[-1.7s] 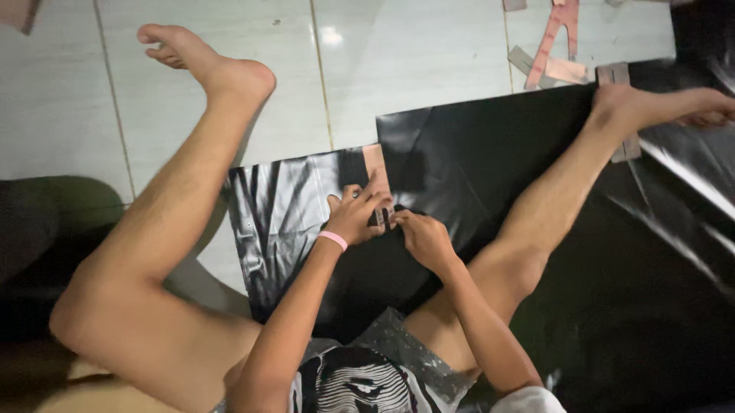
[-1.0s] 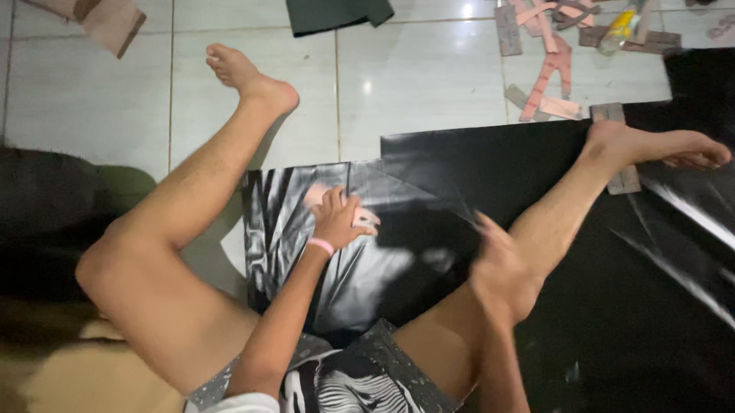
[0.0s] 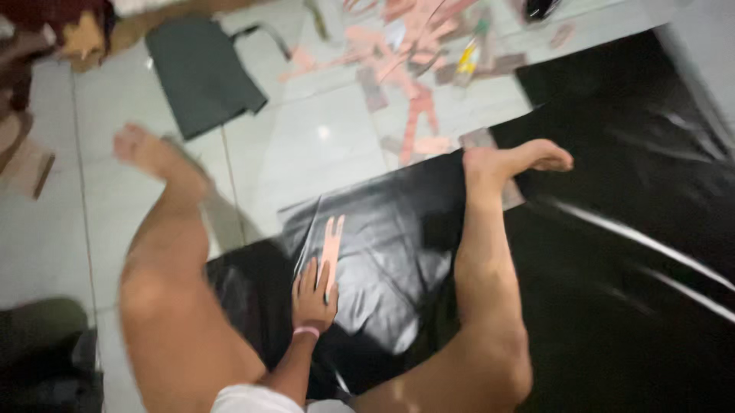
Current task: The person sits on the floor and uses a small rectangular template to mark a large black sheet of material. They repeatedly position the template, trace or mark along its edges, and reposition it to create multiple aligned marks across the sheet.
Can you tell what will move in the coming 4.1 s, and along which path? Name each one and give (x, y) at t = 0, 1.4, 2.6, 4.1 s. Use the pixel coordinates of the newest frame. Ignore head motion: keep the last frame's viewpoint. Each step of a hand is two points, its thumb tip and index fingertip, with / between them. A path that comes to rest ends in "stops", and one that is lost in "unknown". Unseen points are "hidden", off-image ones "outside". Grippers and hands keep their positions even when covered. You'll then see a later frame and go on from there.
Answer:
small pink rectangular template: (432, 146) (432, 146) (294, 214) (286, 211)
long pink forked template: (331, 255) (268, 227) (161, 178) (161, 178)
left hand: (335, 277)/(325, 253) (284, 247)/(277, 240) (245, 241)/(238, 222) (217, 220)/(207, 203)
right hand: (549, 121)/(567, 148) (425, 173)/(448, 152) (281, 224)/(290, 220) (270, 235)/(271, 202)

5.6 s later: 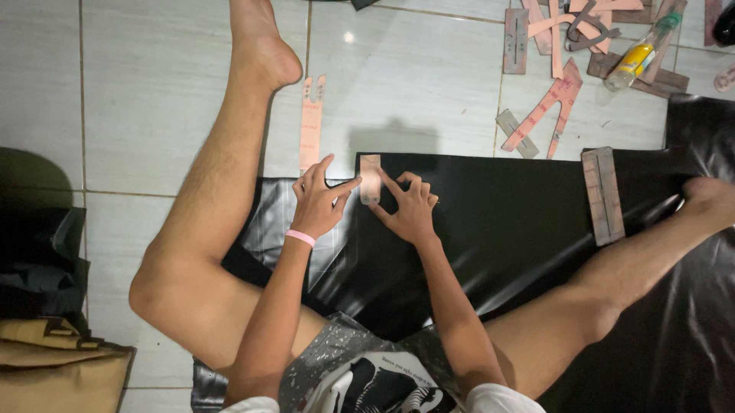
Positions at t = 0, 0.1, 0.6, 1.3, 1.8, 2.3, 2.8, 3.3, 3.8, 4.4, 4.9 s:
small pink rectangular template: (370, 180) (370, 180) (370, 179) (368, 176) (370, 177) (373, 182) (370, 174) (370, 179) (370, 178) (371, 177) (386, 183)
thin marking tool: hidden hidden hidden hidden hidden hidden hidden (375, 206) (386, 198) (380, 198) (430, 212)
left hand: (344, 195)/(360, 183) (344, 195)/(360, 185) (343, 196)/(360, 184) (379, 186)/(372, 166) (369, 198)/(377, 175) (374, 199)/(382, 178) (376, 185)/(375, 184) (367, 193)/(369, 182) (365, 205)/(368, 179) (363, 203)/(369, 174) (381, 208)/(391, 183)
right hand: (369, 208)/(380, 173) (369, 209)/(380, 174) (370, 210)/(380, 176) (396, 175)/(408, 154) (377, 197)/(371, 199) (373, 177)/(370, 155) (403, 157)/(394, 151) (388, 215)/(377, 209) (398, 201)/(390, 196) (389, 199)/(381, 195) (437, 212)/(432, 210)

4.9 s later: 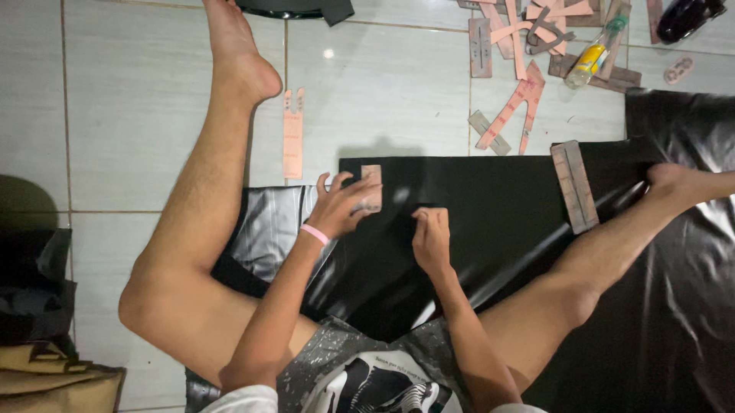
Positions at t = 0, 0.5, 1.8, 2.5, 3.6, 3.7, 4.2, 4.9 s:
thin marking tool: (415, 215) hidden hidden hidden (383, 156) (385, 157) (385, 154) (388, 213)
left hand: (368, 214)/(375, 188) (347, 194)/(360, 181) (362, 202)/(363, 183) (374, 203)/(378, 183) (374, 195)/(383, 181) (375, 197)/(385, 183) (371, 201)/(381, 188) (378, 195)/(380, 189)
right hand: (421, 214)/(417, 212) (382, 215)/(390, 188) (379, 210)/(389, 184) (383, 202)/(377, 201) (398, 163)/(388, 156) (397, 160)/(390, 155) (392, 159)/(388, 154) (401, 218)/(392, 213)

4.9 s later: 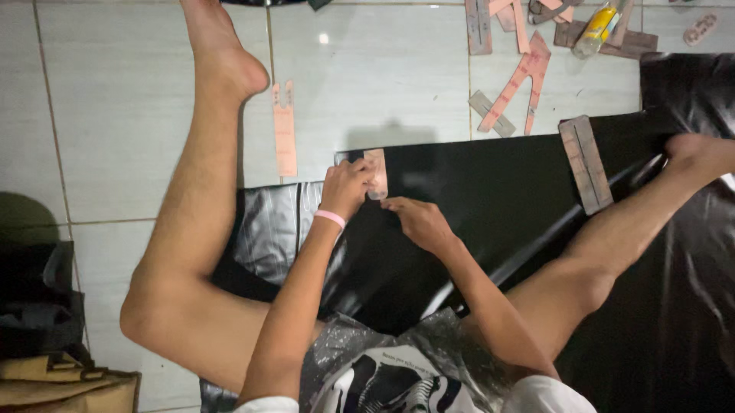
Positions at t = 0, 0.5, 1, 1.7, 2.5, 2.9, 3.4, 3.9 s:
thin marking tool: (382, 203) (390, 189) (385, 186) hidden hidden hidden hidden hidden
left hand: (373, 185)/(374, 179) (366, 183)/(370, 178) (367, 184)/(374, 161) (354, 192)/(373, 177) (354, 193)/(376, 179) (373, 193)/(371, 181) (392, 199)/(396, 178) (413, 192)/(409, 172)
right hand: (396, 208)/(387, 203) (405, 191)/(397, 185) (395, 190)/(389, 186) (395, 203)/(401, 179) (394, 200)/(398, 178) (394, 202)/(398, 180) (397, 196)/(387, 194) (391, 160)/(385, 144)

